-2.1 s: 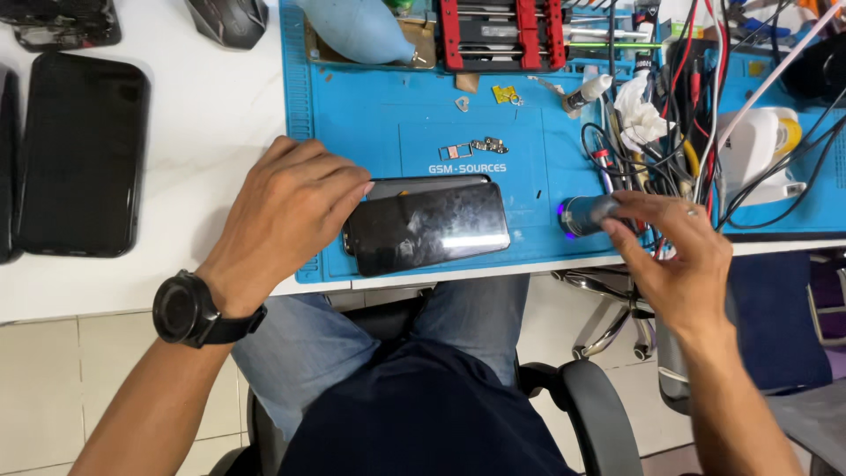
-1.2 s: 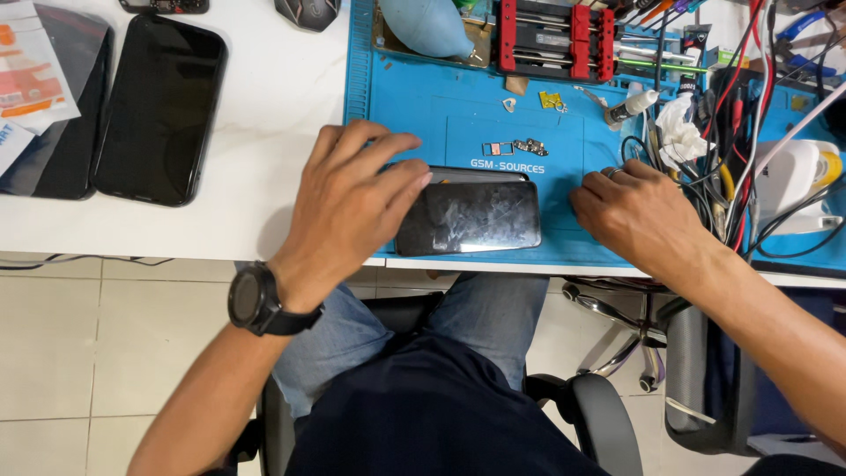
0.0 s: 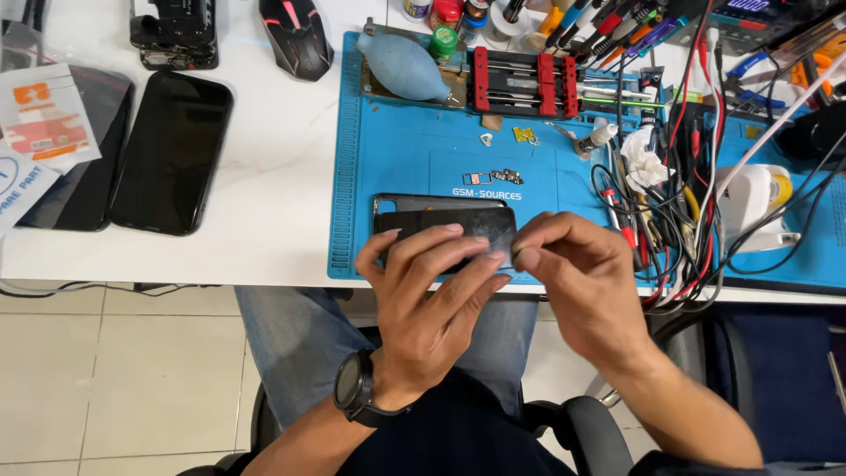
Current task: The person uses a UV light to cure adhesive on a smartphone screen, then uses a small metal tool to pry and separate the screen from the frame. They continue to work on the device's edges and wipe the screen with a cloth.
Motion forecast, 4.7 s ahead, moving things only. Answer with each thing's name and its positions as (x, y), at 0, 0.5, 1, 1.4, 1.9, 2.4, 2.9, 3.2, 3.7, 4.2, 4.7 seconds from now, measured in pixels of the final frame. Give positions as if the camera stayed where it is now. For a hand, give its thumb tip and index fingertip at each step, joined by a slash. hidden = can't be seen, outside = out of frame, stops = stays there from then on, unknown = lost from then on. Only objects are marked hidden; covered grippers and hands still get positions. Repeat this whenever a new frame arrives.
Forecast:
black smartphone with smudged screen: (449, 227) (449, 227) (449, 227) (449, 227) (440, 244) (440, 243) (444, 243) (440, 240) (447, 242) (441, 214) (434, 212)
tiny dark metal piece: (514, 258) (477, 281) (472, 291) (467, 201) hidden hidden hidden hidden hidden hidden hidden
left hand: (507, 271)/(501, 256) (455, 282)/(469, 281) (446, 290)/(464, 288) (465, 290)/(457, 283) (496, 345)/(486, 277) (494, 341)/(485, 279) (492, 341)/(484, 283) (485, 327)/(481, 290) (356, 234)/(355, 210) (382, 217)/(371, 189) (410, 223)/(380, 186)
right hand: (521, 254)/(521, 254) (484, 282)/(479, 282) (479, 299)/(476, 283) (471, 202)/(471, 197) (440, 196)/(438, 199) (440, 196)/(442, 202) (446, 200)/(450, 204) (462, 216)/(458, 198) (474, 282)/(457, 227) (467, 262)/(454, 216) (460, 266)/(449, 223)

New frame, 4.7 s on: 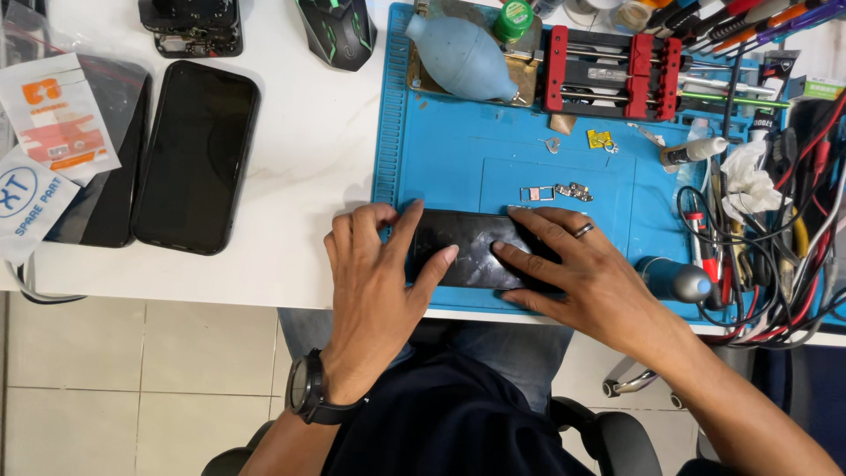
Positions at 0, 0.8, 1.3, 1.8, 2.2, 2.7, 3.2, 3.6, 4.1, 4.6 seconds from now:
black smartphone with smudged screen: (484, 250) (466, 412) (470, 463) outside (439, 470) (431, 464) (437, 466) (443, 466) (439, 472) (440, 472)
left hand: (452, 250)/(421, 202) (477, 418)/(470, 395) outside/(459, 467) outside outside outside/(437, 471) outside/(423, 475) outside/(422, 471) outside/(427, 475) outside/(428, 473)
right hand: (505, 296)/(497, 248) (511, 454)/(506, 421) outside/(498, 448) outside/(484, 472) outside/(462, 469) outside/(441, 468) outside/(481, 468) outside/(468, 447) outside/(463, 469) outside/(468, 468)

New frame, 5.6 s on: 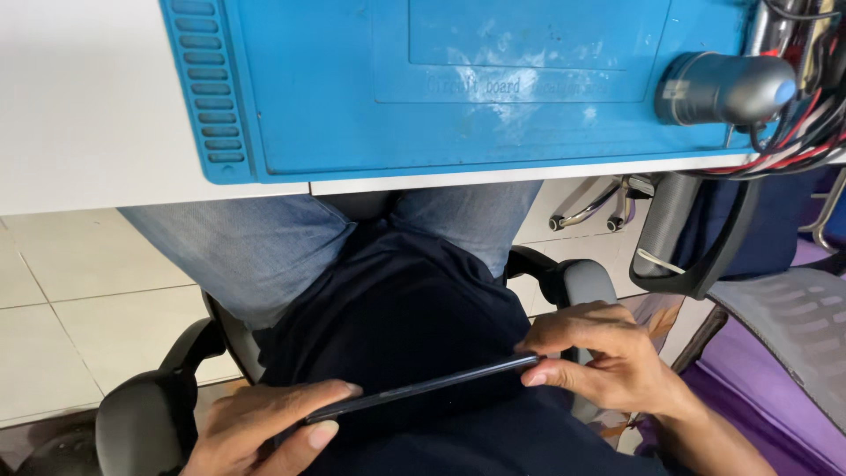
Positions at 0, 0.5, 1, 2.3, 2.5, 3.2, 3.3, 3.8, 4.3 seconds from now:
black smartphone with smudged screen: (423, 390) (410, 390) (402, 442) (414, 452) (416, 417) (523, 419) (519, 413) (507, 358) (459, 367)
left hand: (329, 424)/(344, 379) (337, 405)/(347, 355) (355, 473)/(364, 421) outside/(441, 439) outside/(453, 397) (479, 474)/(501, 407) (479, 451)/(492, 411) (456, 400)/(475, 347) (449, 374)/(450, 353)
right hand: (528, 382)/(530, 355) (487, 415)/(474, 307) (464, 432)/(447, 394) (496, 453)/(463, 399) (500, 413)/(500, 322) (533, 429)/(526, 369) (537, 431)/(526, 378) (536, 360)/(530, 329) (472, 378)/(470, 354)

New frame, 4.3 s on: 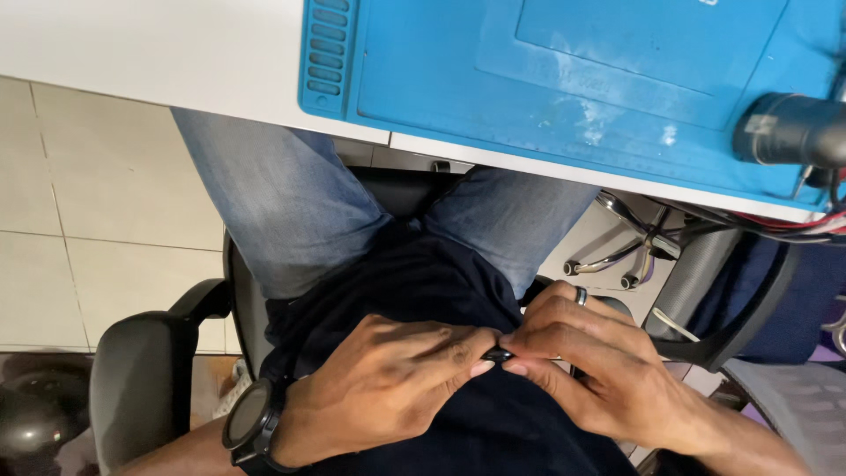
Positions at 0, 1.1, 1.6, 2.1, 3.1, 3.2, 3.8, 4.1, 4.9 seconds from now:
black smartphone with smudged screen: (497, 357) (458, 315) (457, 321) (441, 293) (444, 351) (443, 362) (449, 381) (452, 377) (451, 386)
left hand: (486, 362)/(492, 341) (436, 319)/(440, 296) (420, 321)/(445, 308) (450, 297)/(436, 284) (476, 330)/(470, 301) (487, 348)/(472, 306) (238, 458)/(516, 387) (169, 475)/(521, 385) (193, 468)/(536, 389)
right hand: (509, 372)/(510, 347) (478, 326)/(478, 312) (465, 331)/(468, 315) (534, 356)/(599, 240) (496, 352)/(516, 313) (500, 358)/(526, 320) (498, 360)/(553, 307) (504, 359)/(554, 313) (507, 367)/(534, 329)

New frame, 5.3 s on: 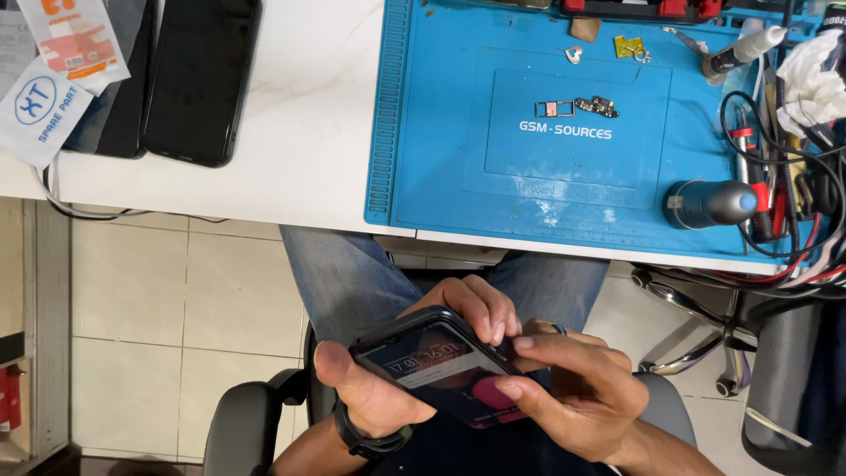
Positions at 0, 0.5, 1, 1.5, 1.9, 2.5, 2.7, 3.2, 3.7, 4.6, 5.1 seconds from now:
black smartphone with smudged screen: (447, 369) (416, 323) (507, 357) (513, 376) (510, 381) (487, 374) (478, 379) (468, 399) (483, 408) (491, 414) (501, 416)
left hand: (315, 355)/(477, 345) (370, 288)/(406, 268) (484, 378)/(486, 340) (507, 394)/(503, 368) (501, 391)/(498, 377) (475, 383)/(478, 388) (475, 390)/(479, 391) (464, 410)/(481, 394) (472, 420)/(490, 393) (480, 433)/(491, 401) (479, 437)/(487, 409)
right hand: (501, 382)/(527, 342) (503, 382)/(514, 338) (587, 359)/(584, 332) (549, 379)/(536, 356) (523, 391)/(519, 373) (501, 383)/(511, 363) (489, 385)/(500, 373) (482, 404)/(488, 397) (495, 415)/(496, 398) (502, 420)/(503, 401) (520, 424)/(516, 403)

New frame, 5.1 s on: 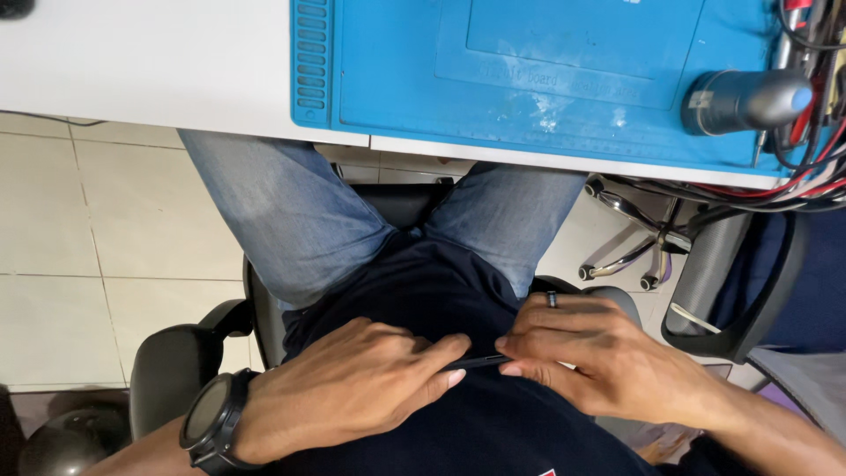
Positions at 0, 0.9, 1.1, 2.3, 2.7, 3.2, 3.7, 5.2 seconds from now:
black smartphone with smudged screen: (478, 362) (481, 332) (474, 317) (387, 242) (385, 250) (414, 316) (303, 316) (374, 193)
left hand: (453, 384)/(461, 350) (476, 358)/(501, 314) (514, 350)/(511, 339) (330, 223)/outside (214, 193)/(491, 161) (278, 213)/(546, 184) (199, 275)/(353, 77) (349, 249)/outside
right hand: (504, 376)/(498, 351) (526, 343)/(523, 311) (524, 360)/(495, 275) (498, 296)/(503, 268) (466, 331)/(462, 309) (581, 387)/(583, 321) (316, 350)/(358, 270) (457, 258)/(607, 272)

